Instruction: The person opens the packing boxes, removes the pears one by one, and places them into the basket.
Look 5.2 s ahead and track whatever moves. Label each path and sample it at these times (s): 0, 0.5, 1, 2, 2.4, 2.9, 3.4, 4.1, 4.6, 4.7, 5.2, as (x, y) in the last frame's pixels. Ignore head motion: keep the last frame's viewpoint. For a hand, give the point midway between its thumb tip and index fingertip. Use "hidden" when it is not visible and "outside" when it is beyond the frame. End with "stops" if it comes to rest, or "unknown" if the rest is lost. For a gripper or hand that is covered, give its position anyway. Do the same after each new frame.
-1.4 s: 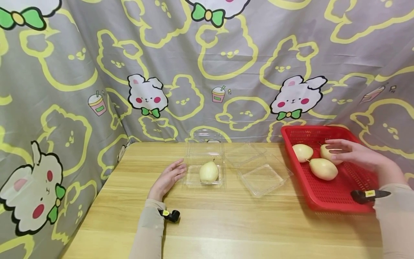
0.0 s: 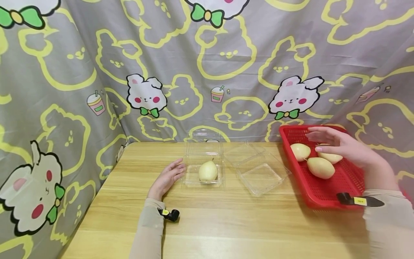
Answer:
right hand: (316, 140) (295, 143) (273, 149) (233, 159) (221, 162) (211, 163) (205, 166) (201, 169) stops

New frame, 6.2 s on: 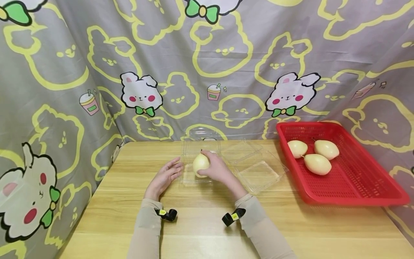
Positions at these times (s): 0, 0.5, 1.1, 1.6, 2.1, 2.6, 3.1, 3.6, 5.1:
pale yellow pear: (202, 165) (205, 161) (214, 158) (223, 156) (232, 154) (242, 152) (251, 150) (263, 148) (308, 143)
right hand: (199, 162) (202, 159) (212, 155) (221, 153) (231, 151) (241, 149) (250, 147) (262, 145) (308, 136)

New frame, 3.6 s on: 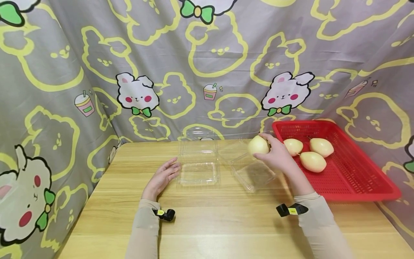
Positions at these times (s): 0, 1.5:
pale yellow pear: (259, 147) (303, 141)
right hand: (259, 144) (303, 134)

